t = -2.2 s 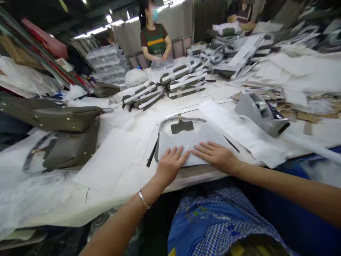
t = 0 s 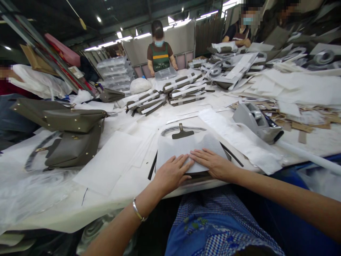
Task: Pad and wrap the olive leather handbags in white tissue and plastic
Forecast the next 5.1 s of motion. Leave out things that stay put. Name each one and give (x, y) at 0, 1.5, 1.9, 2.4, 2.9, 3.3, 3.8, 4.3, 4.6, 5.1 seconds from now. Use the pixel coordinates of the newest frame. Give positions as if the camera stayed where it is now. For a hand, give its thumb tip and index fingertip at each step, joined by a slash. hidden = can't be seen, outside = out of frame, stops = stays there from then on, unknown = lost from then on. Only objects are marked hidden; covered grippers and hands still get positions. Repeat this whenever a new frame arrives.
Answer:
white tissue sheet: (189, 152) (180, 159) (183, 162) (186, 143) (185, 135) (182, 128) (179, 127) (179, 125) (181, 128) (186, 129)
left hand: (191, 179)/(194, 161) (186, 178)/(193, 166) (187, 178)/(192, 167) (183, 173)/(186, 164) (184, 177)/(186, 160) (175, 159)/(178, 154) (183, 155)/(176, 146) (183, 148)/(177, 148) (182, 150)/(177, 148) (190, 166)/(189, 152)
right hand: (211, 169)/(190, 157) (198, 165)/(191, 164) (200, 165)/(190, 162) (202, 169)/(191, 159) (207, 169)/(197, 155) (207, 153)/(197, 148) (195, 150)/(196, 145) (193, 143)/(196, 146) (192, 148)/(197, 147) (192, 148)/(198, 147)

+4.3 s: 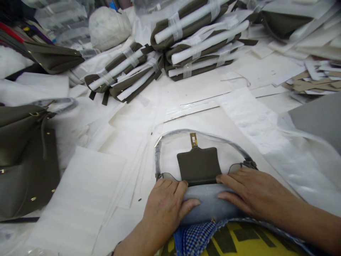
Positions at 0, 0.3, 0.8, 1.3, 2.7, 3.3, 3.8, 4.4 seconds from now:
olive leather handbag: (204, 193) (203, 191) (212, 198) (217, 205) (212, 201) (208, 203) (209, 208) (202, 198)
white tissue sheet: (206, 202) (205, 196) (212, 197) (212, 194) (215, 177) (203, 181) stops
left hand: (199, 202)/(186, 188) (196, 192)/(185, 179) (216, 247)/(210, 204) (215, 248)/(212, 206) outside/(210, 210) (216, 255)/(206, 214) outside/(227, 255) (205, 243)/(219, 239)
right hand: (219, 192)/(221, 183) (212, 183)/(219, 178) (213, 185)/(221, 177) (219, 204)/(217, 194) (204, 171)/(194, 160) (225, 237)/(209, 230) (221, 239)/(206, 229) (214, 229)/(212, 223)

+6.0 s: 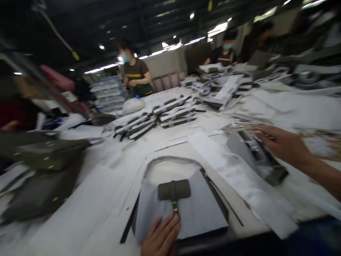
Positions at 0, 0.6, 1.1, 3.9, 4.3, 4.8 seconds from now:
white rectangular foam pad: hidden hidden hidden (194, 205) (183, 191) (175, 208)
left hand: (171, 239)/(180, 229) (176, 246)/(180, 227) (174, 246)/(177, 227) (168, 234)/(179, 234) (172, 242)/(178, 230) (174, 244)/(179, 230)
right hand: (256, 133)/(250, 129) (117, 199)/(102, 196) (106, 204)/(99, 201) outside/(204, 221) (198, 215)/(186, 196) (187, 233)/(172, 217)

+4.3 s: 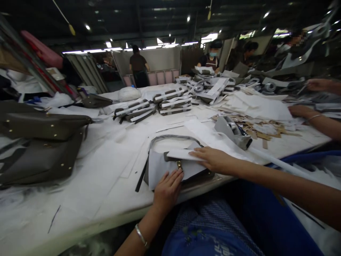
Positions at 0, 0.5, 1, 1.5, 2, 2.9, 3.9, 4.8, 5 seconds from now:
white rectangular foam pad: (185, 154) (178, 167) (178, 167) (179, 168) (180, 167) (182, 161) (182, 163) (182, 166) (182, 167)
white foam tube: (293, 170) (293, 170) (293, 170) (293, 170) (324, 173) (216, 184) (203, 173) (230, 169) (224, 170)
left hand: (179, 183)/(184, 174) (180, 185)/(184, 176) (179, 186)/(184, 177) (191, 181)/(187, 162) (181, 178)/(188, 165) (179, 174)/(187, 161) (181, 180)/(188, 165) unknown
right hand: (199, 162)/(189, 154) (190, 176)/(178, 168) (189, 174)/(178, 169) (190, 175)/(182, 170) (247, 152)/(240, 150) (226, 188)/(214, 179) (213, 171)/(202, 164) (220, 178)/(218, 169) (213, 177)/(213, 175)

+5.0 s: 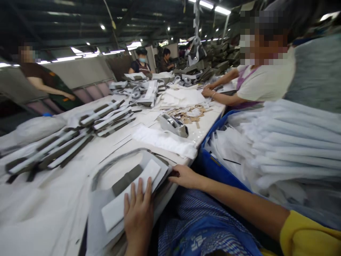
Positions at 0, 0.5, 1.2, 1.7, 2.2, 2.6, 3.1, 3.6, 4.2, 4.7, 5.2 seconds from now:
olive leather handbag: (132, 198) (123, 199) (117, 195) (118, 194) (119, 194) (111, 198) (122, 190) (129, 190) (132, 195) (133, 193) (133, 192)
white rectangular foam pad: (132, 195) (120, 198) (111, 196) (114, 196) (114, 194) (100, 203) (120, 188) (131, 185) (135, 191) (136, 189) (135, 188)
white foam tube: (169, 172) (150, 174) hidden hidden hidden hidden hidden hidden hidden hidden hidden
clear tape strip: hidden hidden (170, 176) (170, 176) (170, 176) (169, 184) (163, 185) (169, 195) stops
left hand: (147, 197)/(150, 180) (143, 199)/(134, 185) (122, 208)/(120, 190) (126, 206)/(122, 186) (124, 208)/(120, 185) (120, 200)/(108, 186) (130, 196)/(132, 176) (144, 190)/(146, 176) (151, 194)/(151, 181) (150, 195)/(151, 181) (147, 195)/(150, 180)
right hand: (169, 180)/(169, 178) (157, 182)/(154, 172) (169, 147)/(168, 148) (167, 151)/(165, 147) (162, 149)/(161, 148) (158, 180)/(156, 178) (146, 178)/(140, 177) (165, 160)/(162, 160) (132, 163)/(137, 156) (130, 162)/(133, 158) (132, 160)/(131, 160)

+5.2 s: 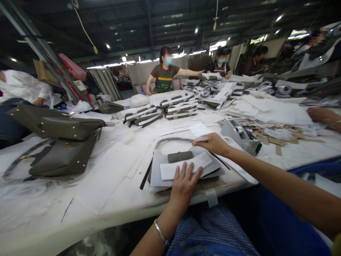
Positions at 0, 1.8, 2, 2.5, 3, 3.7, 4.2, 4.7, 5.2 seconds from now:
clear tape strip: (212, 196) (212, 196) (211, 185) (211, 185) (211, 186) (210, 190) (209, 183) (210, 192) (209, 198)
left hand: (193, 179)/(201, 168) (199, 180)/(205, 169) (199, 180)/(205, 168) (199, 180)/(205, 168) (195, 180)/(206, 169) (193, 181)/(207, 169) (193, 182)/(205, 167) (204, 179)/(205, 168) (202, 178)/(205, 168)

